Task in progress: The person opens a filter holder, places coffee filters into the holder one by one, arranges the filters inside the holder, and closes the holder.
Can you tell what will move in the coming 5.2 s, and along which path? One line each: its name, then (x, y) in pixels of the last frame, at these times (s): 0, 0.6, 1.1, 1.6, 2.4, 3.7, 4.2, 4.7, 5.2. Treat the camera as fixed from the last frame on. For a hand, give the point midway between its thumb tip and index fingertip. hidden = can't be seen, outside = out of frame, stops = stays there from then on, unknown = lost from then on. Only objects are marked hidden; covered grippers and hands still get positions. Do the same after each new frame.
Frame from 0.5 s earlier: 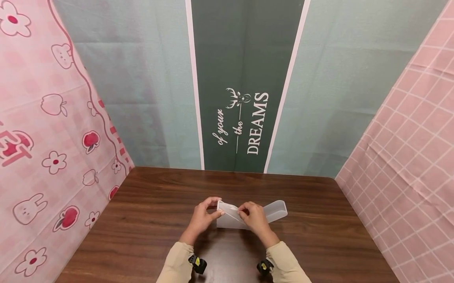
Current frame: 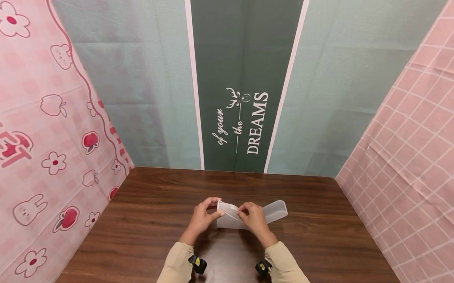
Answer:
right hand: (243, 215) (245, 219) (250, 220) (263, 217) (278, 211) (286, 212) (276, 210) (268, 214) (260, 215)

